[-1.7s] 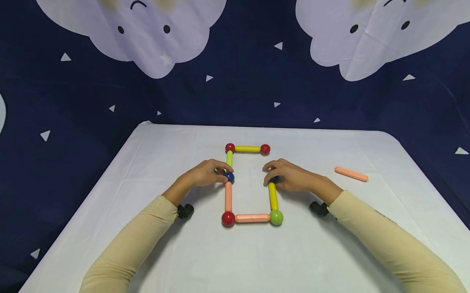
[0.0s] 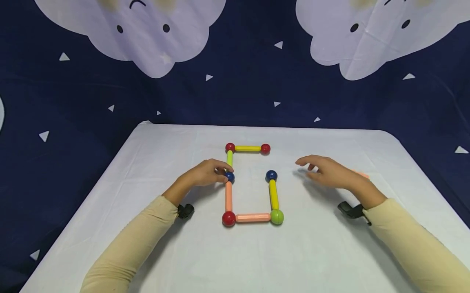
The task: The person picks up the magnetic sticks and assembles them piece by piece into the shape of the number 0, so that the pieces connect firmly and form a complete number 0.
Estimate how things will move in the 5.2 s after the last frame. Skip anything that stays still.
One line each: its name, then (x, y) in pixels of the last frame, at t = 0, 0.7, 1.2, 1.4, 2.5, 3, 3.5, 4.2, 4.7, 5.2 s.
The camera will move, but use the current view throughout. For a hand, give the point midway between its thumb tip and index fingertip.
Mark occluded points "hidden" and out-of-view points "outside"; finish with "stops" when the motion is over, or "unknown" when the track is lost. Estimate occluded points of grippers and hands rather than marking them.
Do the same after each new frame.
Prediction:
salmon pink magnetic stick: (353, 173) (352, 174) (353, 174) (353, 174) (299, 154) (278, 153) (272, 159) (270, 162) (270, 161) (271, 155)
frame of colorful magnetic sticks and balls: (250, 183) (250, 183) (250, 183) (250, 183) (250, 183) (250, 183) (250, 183) (250, 184) (251, 182) (255, 175)
left hand: (232, 177) (232, 177) (232, 177) (232, 177) (231, 177) (231, 177) (231, 177) (231, 176) (233, 176) (238, 169)
right hand: (304, 169) (350, 173) (350, 174) (348, 169) (297, 146) (278, 146) (271, 153) (270, 156) (270, 155) (272, 150)

